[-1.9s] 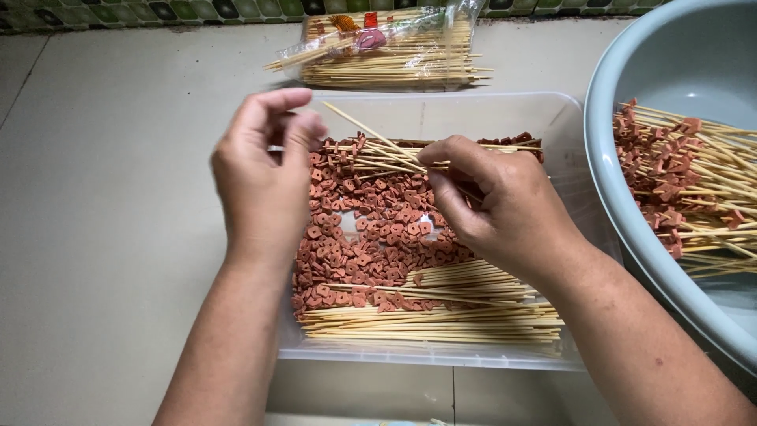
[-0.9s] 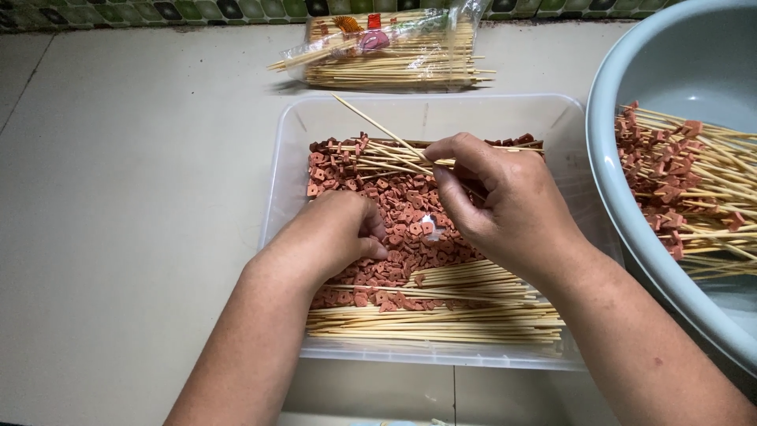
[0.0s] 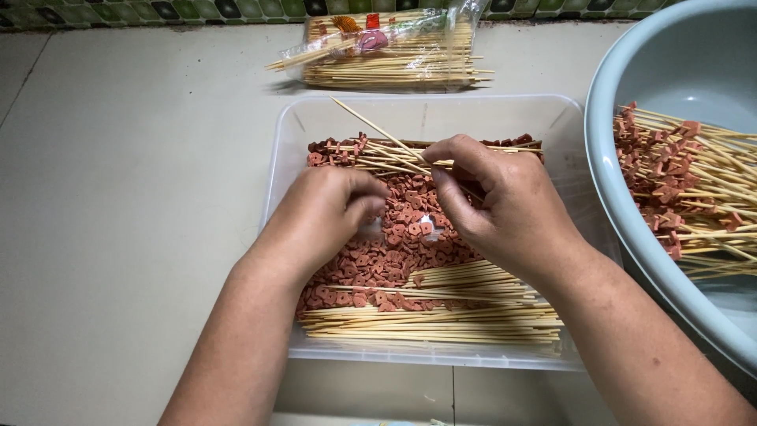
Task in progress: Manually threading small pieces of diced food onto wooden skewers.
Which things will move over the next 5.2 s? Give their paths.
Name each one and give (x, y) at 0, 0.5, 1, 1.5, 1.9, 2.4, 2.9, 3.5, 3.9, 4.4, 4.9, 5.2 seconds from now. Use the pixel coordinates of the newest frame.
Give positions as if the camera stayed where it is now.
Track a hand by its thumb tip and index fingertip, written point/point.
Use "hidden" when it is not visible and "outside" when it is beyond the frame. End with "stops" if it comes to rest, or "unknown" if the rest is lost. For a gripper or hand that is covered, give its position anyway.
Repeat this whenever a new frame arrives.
thin bamboo skewer: (422, 159) (416, 169) (416, 169) (423, 171) (442, 177) (451, 159) (435, 178) stops
thin bamboo skewer: (423, 293) (423, 293) (423, 293) (423, 293) (423, 293) (423, 293) (423, 293) (423, 293) (436, 288) (449, 281) (439, 198) (415, 165)
small reddish food slice: hidden hidden (325, 115) (331, 117) (338, 121) (346, 125) (355, 128) (368, 131) stops
left hand: (374, 211)/(385, 198) (331, 137)/(331, 110) (315, 123)/(307, 91) (322, 123)/(313, 90) (343, 127)/(340, 116) (336, 141)/(341, 122) (395, 232)/(388, 210) (373, 264)/(372, 251) (375, 263)/(371, 258) (375, 230)/(375, 238) (355, 148)/(354, 155) (334, 125)/(331, 134)
right hand: (445, 182)/(426, 163) (437, 196)/(405, 166) (439, 194)/(409, 164) (447, 196)/(414, 165) (447, 195)/(418, 165) (466, 168)/(458, 161) (492, 173)/(456, 161) (435, 315)/(433, 279) (436, 302)/(438, 294) (428, 279)/(433, 282) (436, 196)/(411, 180) (440, 191)/(408, 157)

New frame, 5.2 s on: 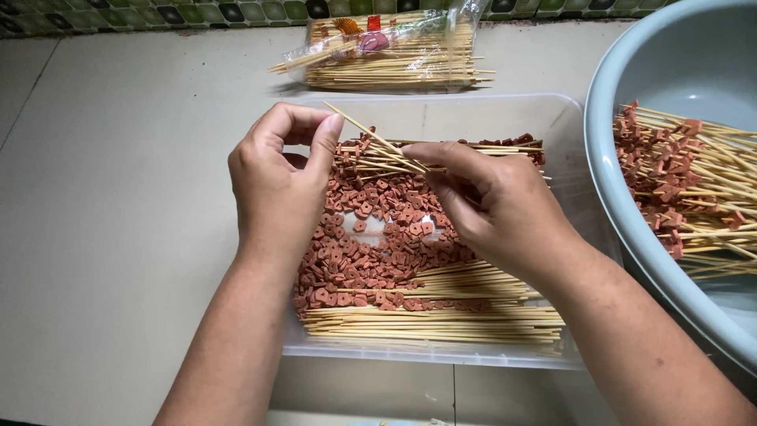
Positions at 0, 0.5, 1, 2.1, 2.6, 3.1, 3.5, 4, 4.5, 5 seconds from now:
thin bamboo skewer: (414, 163) (404, 159) (402, 160) (419, 169) (440, 173) hidden hidden hidden hidden hidden
thin bamboo skewer: hidden hidden hidden hidden hidden hidden (423, 292) (424, 286) (424, 278) (423, 270)
left hand: (334, 124)/(331, 132) (307, 112)/(307, 120) (307, 116)/(306, 122) (317, 123)/(319, 124) (369, 169)/(363, 155) (369, 180)/(375, 159) (382, 262)/(380, 251) (380, 272)/(374, 260) (371, 260)/(369, 256) (367, 269)/(367, 259)
right hand: (440, 190)/(408, 156) (430, 191)/(397, 155) (432, 195)/(400, 159) (436, 191)/(406, 160) (449, 201)/(398, 172) (453, 185)/(440, 163) (428, 310)/(440, 297) (427, 296)/(434, 291) (424, 288)/(422, 283) (425, 281)/(415, 272)

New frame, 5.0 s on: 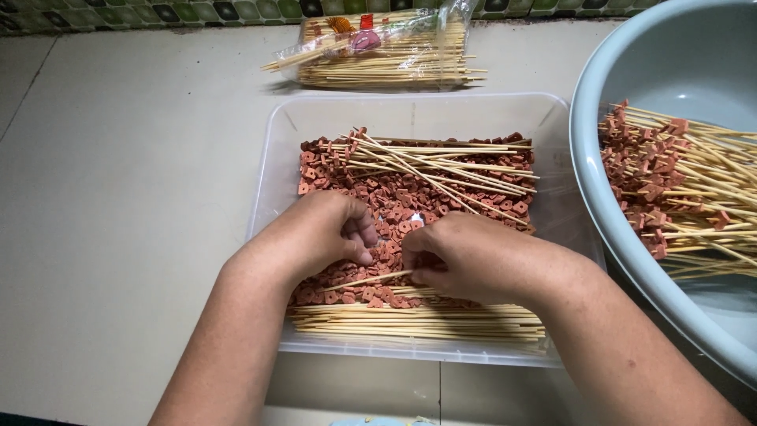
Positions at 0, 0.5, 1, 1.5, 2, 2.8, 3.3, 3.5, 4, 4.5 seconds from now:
thin bamboo skewer: (420, 270) (442, 219) (422, 171) (421, 171) (428, 182) (437, 181) (429, 161) (422, 159) (411, 160) (418, 163)
left hand: (365, 268)/(365, 259) (354, 192)/(367, 180) (301, 129)/(304, 109) (313, 133)/(313, 108) (314, 137)/(303, 98) (345, 149)/(346, 126) (328, 141)/(330, 125) (321, 142)/(321, 123) (295, 128)/(290, 110) (306, 134)/(300, 116)
right hand: (422, 281)/(412, 271) (422, 227)/(410, 223) (434, 187)/(407, 174) (432, 189)/(408, 175) (434, 192)/(410, 175) (432, 199)/(410, 177) (453, 179)/(446, 180) (448, 186)/(433, 179) (452, 188)/(413, 159) (452, 182)/(414, 162)

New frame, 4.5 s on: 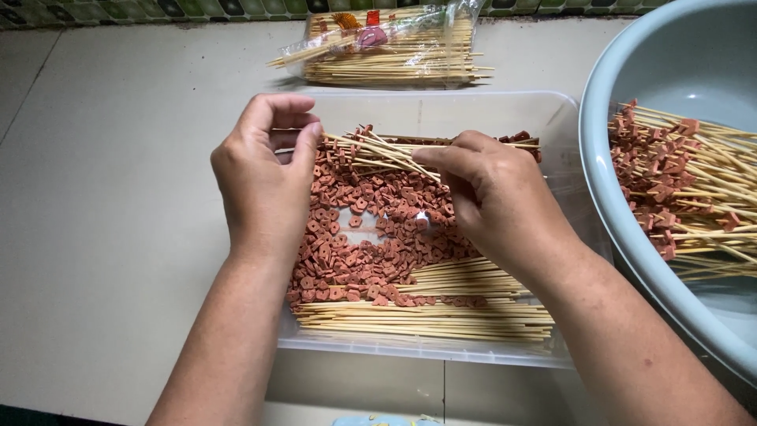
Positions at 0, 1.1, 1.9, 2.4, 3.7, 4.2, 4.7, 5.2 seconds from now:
thin bamboo skewer: hidden hidden (414, 295) (414, 295) (414, 295) (434, 281) (444, 233) (450, 218)
left hand: (311, 129)/(305, 110) (376, 208)/(376, 198) (390, 275)/(373, 245) (394, 272)/(384, 249) (395, 276)/(389, 273) (388, 265)/(385, 267) (384, 249)/(378, 255) (387, 226)/(380, 236)
right hand: (458, 179)/(420, 158) (468, 186)/(456, 168) (427, 311)/(436, 300) (422, 305)/(426, 298) (434, 308)/(441, 307) (430, 289)/(430, 290) (427, 246)/(423, 245) (424, 232)/(425, 235)

